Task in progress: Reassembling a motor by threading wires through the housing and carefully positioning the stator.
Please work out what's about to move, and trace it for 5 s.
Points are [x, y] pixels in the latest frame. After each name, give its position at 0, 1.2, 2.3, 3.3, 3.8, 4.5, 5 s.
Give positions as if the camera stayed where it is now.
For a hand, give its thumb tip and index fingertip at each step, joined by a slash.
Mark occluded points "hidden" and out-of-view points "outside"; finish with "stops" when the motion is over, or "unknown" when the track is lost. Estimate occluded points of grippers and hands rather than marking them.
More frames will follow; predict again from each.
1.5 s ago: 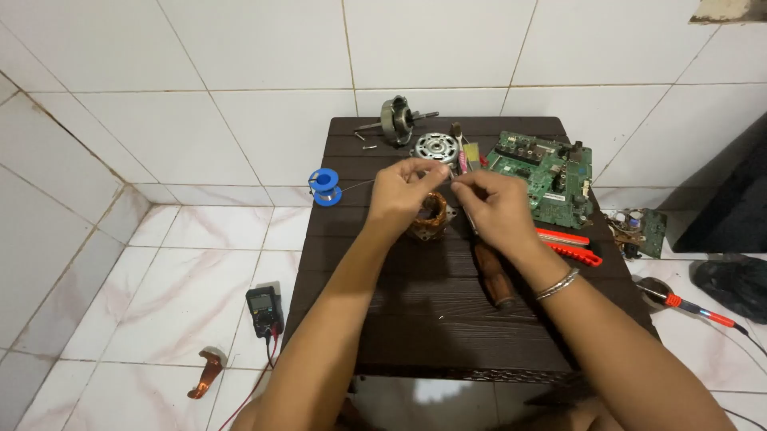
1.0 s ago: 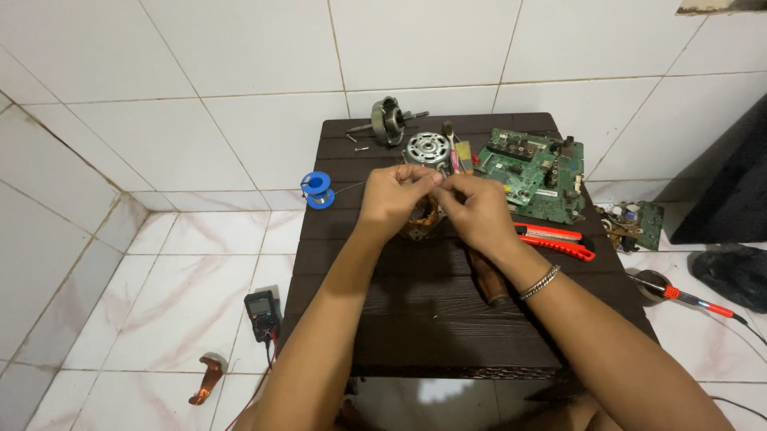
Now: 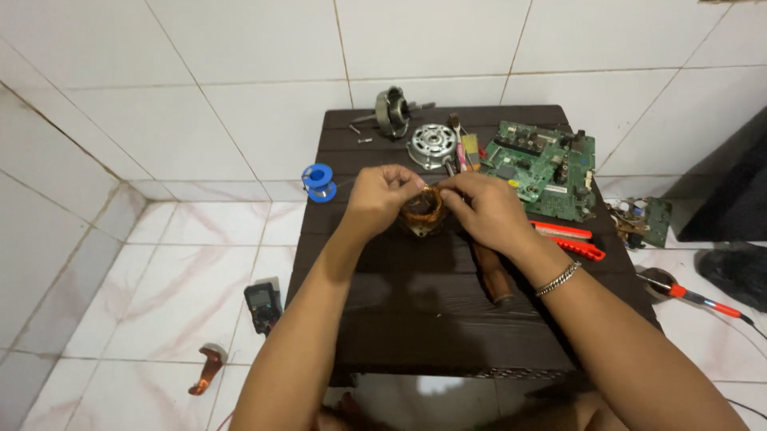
right hand: [446, 194]/[441, 190] [444, 193]/[440, 189] [437, 200]/[433, 206] [460, 173]/[457, 183] [459, 176]/[453, 183] stops

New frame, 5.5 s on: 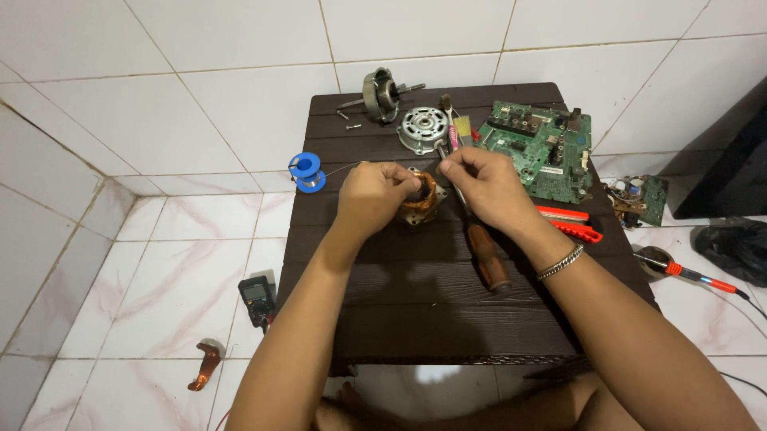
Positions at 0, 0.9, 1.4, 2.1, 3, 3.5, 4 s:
left hand: [419, 187]/[413, 187] [392, 143]/[402, 159] [390, 151]/[389, 149] [393, 152]/[398, 157] [397, 177]/[402, 159] [405, 191]/[415, 168] [427, 216]/[421, 208]
right hand: [446, 168]/[441, 174] [462, 181]/[464, 198] [642, 136]/[640, 155] [453, 211]/[460, 190] [521, 203]/[517, 224] outside outside/[747, 259]

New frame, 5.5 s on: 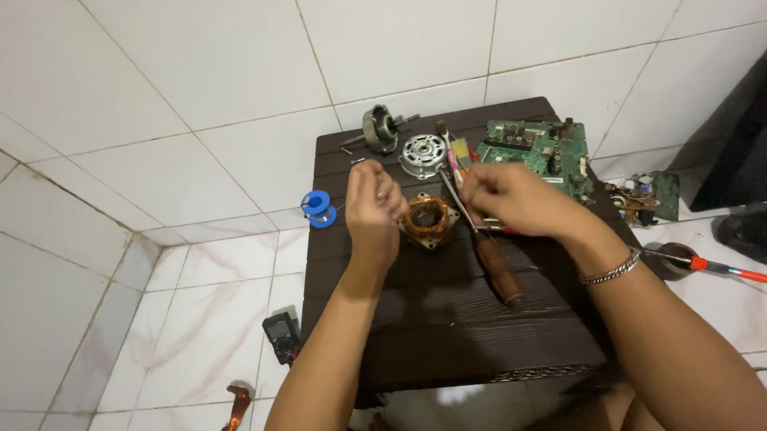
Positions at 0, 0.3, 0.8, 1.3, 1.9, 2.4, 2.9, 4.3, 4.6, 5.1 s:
copper-wound motor stator: [427, 220] [427, 220] [427, 220] [429, 214] [446, 219] [433, 222] [425, 220] [448, 226] [440, 223] [439, 225]
left hand: [356, 164]/[378, 168] [402, 172]/[422, 169] [427, 177]/[433, 212] [406, 172]/[416, 212] [441, 181]/[456, 184] [406, 173]/[433, 173] [392, 172]/[426, 187] [461, 202]/[449, 184] [426, 187]/[429, 189] [435, 190]/[434, 187]
right hand: [477, 200]/[469, 208] [459, 199]/[459, 199] [458, 192]/[453, 187] [427, 241]/[427, 232] [445, 177]/[445, 188] [417, 233]/[426, 218] [427, 231]/[424, 219] [461, 188]/[453, 181] [473, 174]/[464, 170] [451, 201]/[446, 202]

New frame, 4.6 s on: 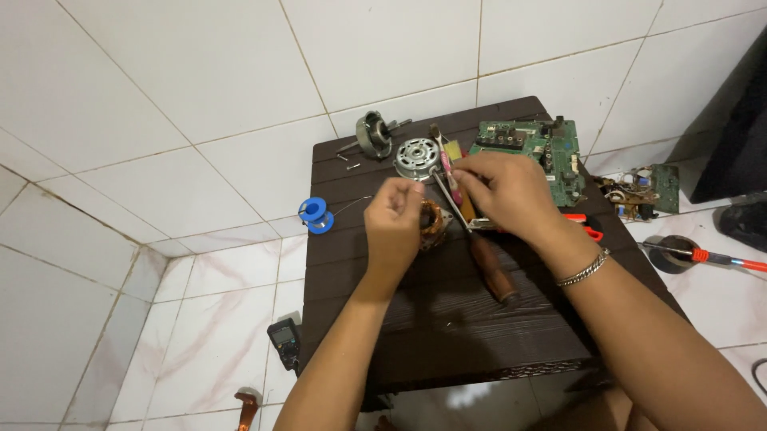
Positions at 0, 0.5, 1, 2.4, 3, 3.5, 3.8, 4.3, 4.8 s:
left hand: [418, 189]/[420, 192] [425, 192]/[425, 189] [423, 197]/[421, 197] [405, 214]/[406, 216] [419, 214]/[415, 214] [420, 211]/[413, 212] [418, 206]/[413, 210] [420, 212]/[415, 214] [421, 212]/[416, 215]
right hand: [461, 175]/[453, 172] [442, 202]/[438, 204] [441, 205]/[436, 206] [454, 188]/[452, 185] [450, 219]/[455, 215] [449, 221]/[462, 222] [451, 219]/[462, 224] [448, 218]/[453, 219] [443, 220]/[452, 218]

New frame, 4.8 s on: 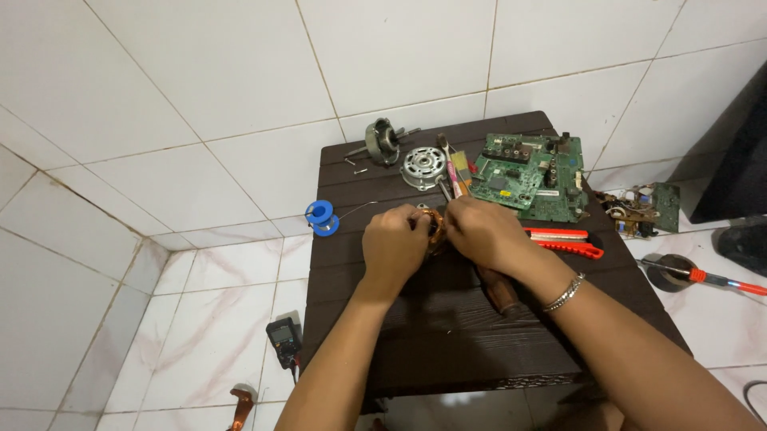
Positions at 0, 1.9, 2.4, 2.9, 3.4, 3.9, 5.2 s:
copper-wound motor stator: [433, 230] [427, 233] [443, 234] [445, 232] [448, 234] [445, 235] [450, 229]
left hand: [427, 217]/[422, 221] [417, 216]/[416, 212] [442, 245]/[438, 239] [448, 253]/[447, 239] [448, 258]/[447, 246] [446, 255]/[447, 245] [458, 231]/[448, 235]

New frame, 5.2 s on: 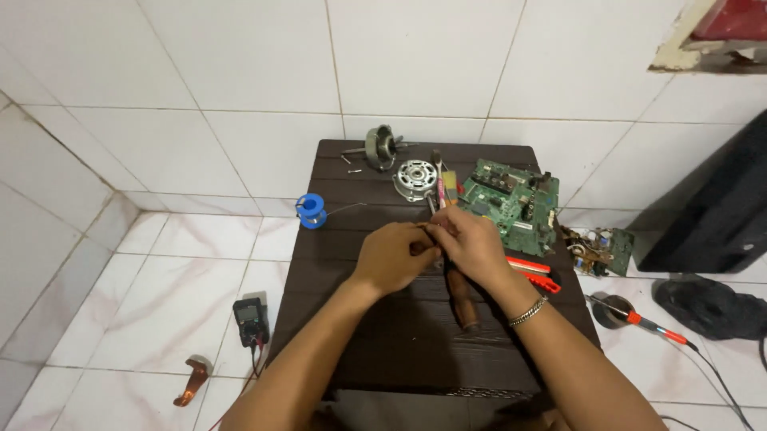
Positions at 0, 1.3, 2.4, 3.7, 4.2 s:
copper-wound motor stator: [431, 248] [408, 240] [407, 243] [410, 233] [402, 227]
left hand: [438, 252]/[429, 252] [410, 217]/[403, 211] [391, 187]/[411, 195] [408, 184]/[407, 195] [388, 169]/[411, 189]
right hand: [436, 231]/[434, 223] [405, 201]/[414, 195] [407, 210]/[407, 203] [412, 220]/[408, 215] [402, 230]/[410, 229]

